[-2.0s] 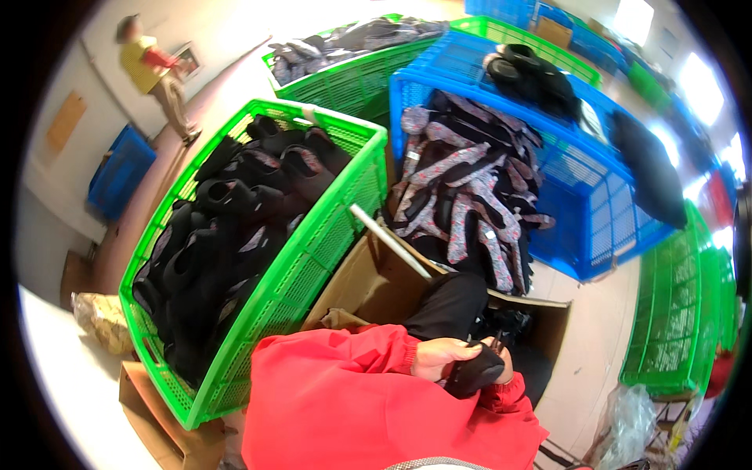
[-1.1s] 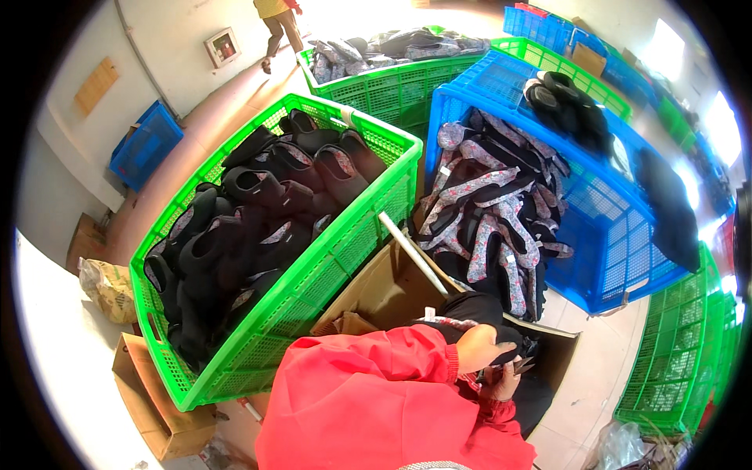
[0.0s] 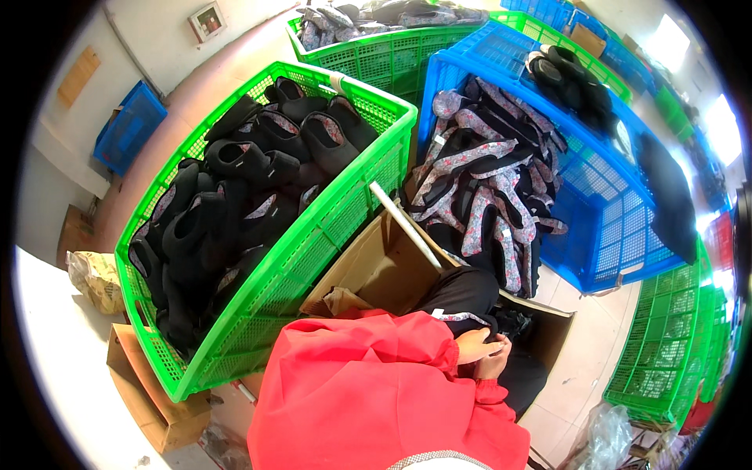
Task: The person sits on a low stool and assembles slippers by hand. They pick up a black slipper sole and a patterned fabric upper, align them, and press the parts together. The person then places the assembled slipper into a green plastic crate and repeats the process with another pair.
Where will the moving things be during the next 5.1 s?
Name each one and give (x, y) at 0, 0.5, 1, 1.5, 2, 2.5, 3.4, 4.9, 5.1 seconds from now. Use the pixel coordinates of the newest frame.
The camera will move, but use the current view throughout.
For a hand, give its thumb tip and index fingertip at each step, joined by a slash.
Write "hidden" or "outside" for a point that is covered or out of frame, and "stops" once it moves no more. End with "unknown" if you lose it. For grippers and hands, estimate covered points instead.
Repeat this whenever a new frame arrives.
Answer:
black slipper with floral lining: (468, 324) (467, 324) (465, 324) (467, 322) (464, 320) (461, 321) (441, 335) (457, 325) (458, 330)
small scissors: (499, 344) (498, 341) (503, 342) (504, 343) (504, 343) (503, 338) (496, 348) (494, 359) (494, 358)
left hand: (501, 344)/(484, 340) (501, 350)/(487, 343) (500, 342)/(487, 340) (500, 340)/(491, 341) (499, 343)/(492, 340) (498, 347)/(490, 342) (450, 316)/(453, 307) (469, 309)/(461, 313) (472, 313)/(460, 317)
right hand: (484, 341)/(498, 336) (488, 342)/(496, 339) (492, 341)/(497, 342) (490, 340)/(496, 340) (495, 341)/(495, 344) (493, 337)/(493, 337) (489, 341)/(493, 344) (487, 352)/(488, 351) (487, 352)/(487, 352)

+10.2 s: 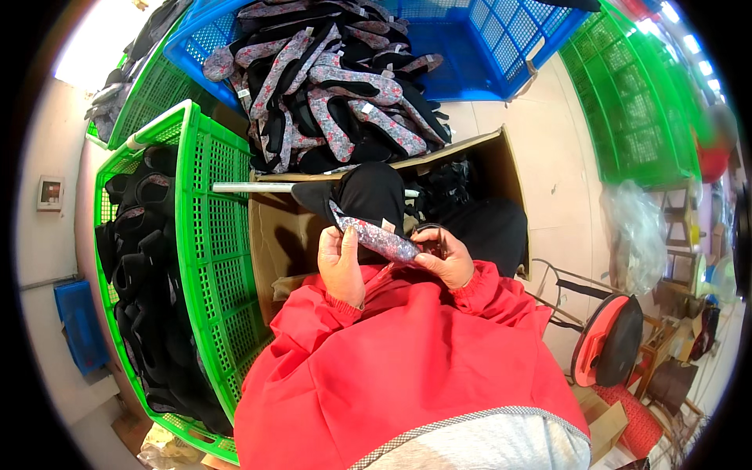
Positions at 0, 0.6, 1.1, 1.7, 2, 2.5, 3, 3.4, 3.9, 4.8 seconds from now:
black slipper with floral lining: (364, 229) (351, 229) (352, 234) (355, 242) (358, 238) (357, 238) (356, 237) (355, 237) (356, 236) (380, 201)
small scissors: (427, 235) (420, 240) (421, 242) (427, 239) (432, 230) (422, 236) (414, 240) (413, 239) (413, 238) (448, 216)
left hand: (350, 230)/(352, 232) (397, 246)/(403, 229) (398, 248)/(394, 249) (403, 245)/(403, 241) (404, 237)/(405, 234) (406, 231)/(403, 229) (407, 231)/(404, 230) (406, 231)/(403, 229) (407, 230)/(405, 229) (361, 225)/(362, 202)
right hand: (417, 257)/(418, 240) (404, 263)/(406, 242) (402, 263)/(403, 245) (415, 258)/(415, 241) (432, 242)/(424, 228) (427, 245)/(423, 230) (421, 250)/(415, 236) (421, 247)/(414, 236) (420, 249)/(413, 237) (434, 217)/(429, 222)

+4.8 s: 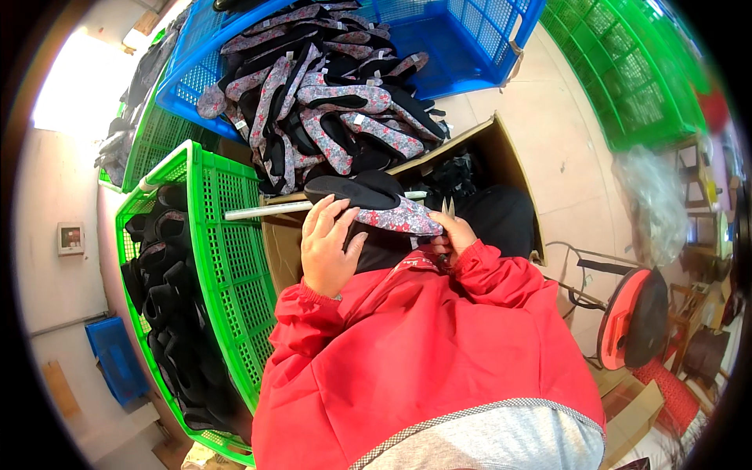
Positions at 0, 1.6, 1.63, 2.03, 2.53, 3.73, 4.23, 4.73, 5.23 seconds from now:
black slipper with floral lining: (376, 208) (450, 188) (447, 187) (390, 200) (387, 200) (384, 207) (380, 220) (367, 225) (376, 213)
small scissors: (448, 211) (495, 160) (489, 160) hidden hidden hidden hidden hidden hidden
left hand: (358, 234)/(355, 212) (436, 219)/(426, 215) (431, 219)/(420, 215) (385, 231)/(376, 227) (363, 223)/(362, 225) (360, 207)/(362, 210) (371, 193)/(374, 206) (366, 197)/(362, 203) (366, 205)/(355, 203)
right hand: (434, 215)/(431, 220) (475, 168)/(472, 161) (467, 169)/(466, 162) (406, 187)/(411, 178) (405, 192)/(412, 185) (389, 225)/(402, 196) (390, 240)/(397, 210) (371, 244)/(372, 217) (379, 218)/(381, 203)

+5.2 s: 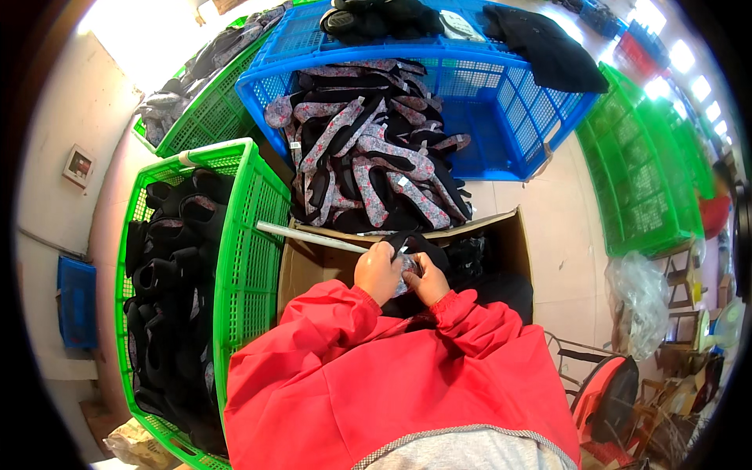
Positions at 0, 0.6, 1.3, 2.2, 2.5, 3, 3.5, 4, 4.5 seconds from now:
black slipper with floral lining: (403, 269) (406, 266) (403, 263) (414, 273) (413, 264) (411, 256) (411, 259) (405, 286) (407, 287)
left hand: (398, 259)/(388, 255) (411, 295)/(405, 271) (410, 282)/(407, 260) (409, 292)/(419, 272) (408, 270)/(416, 251) (401, 236)/(403, 228) (404, 247)/(401, 237) (388, 274)/(378, 257) (391, 267)/(380, 261)
right hand: (403, 274)/(407, 262) (408, 271)/(412, 257) (424, 256)/(427, 246) (433, 277)/(434, 271) (432, 273)/(433, 266) (426, 268)/(430, 256) (431, 272)/(428, 262) (431, 291)/(425, 281) (429, 292)/(429, 281)

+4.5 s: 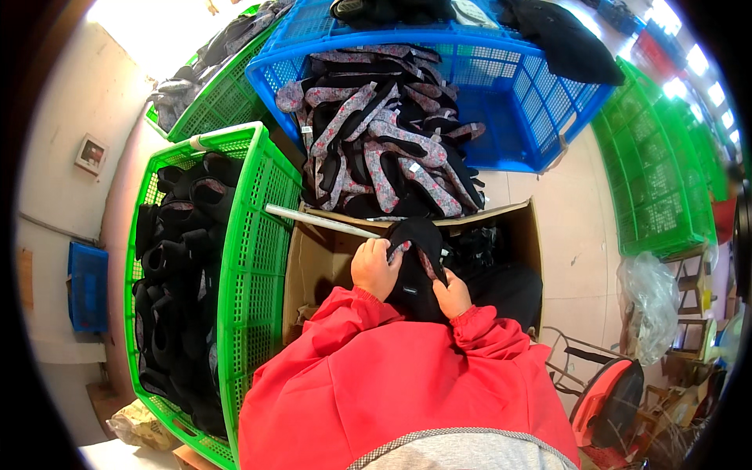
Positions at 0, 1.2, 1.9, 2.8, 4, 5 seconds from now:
black slipper with floral lining: (414, 274) (405, 269) (407, 272) (412, 274) (411, 276) (436, 266)
small scissors: hidden hidden hidden (464, 276) (479, 273) hidden
left hand: (398, 253)/(387, 246) (376, 225)/(382, 223) (382, 239)/(385, 217) (371, 231)/(375, 228) (379, 247)/(366, 218) (398, 251)/(399, 242)
right hand: (436, 280)/(437, 269) (437, 296)/(431, 289) (436, 300)/(432, 288) (459, 279)/(457, 268) (478, 272)/(477, 263) (496, 266)/(482, 269)

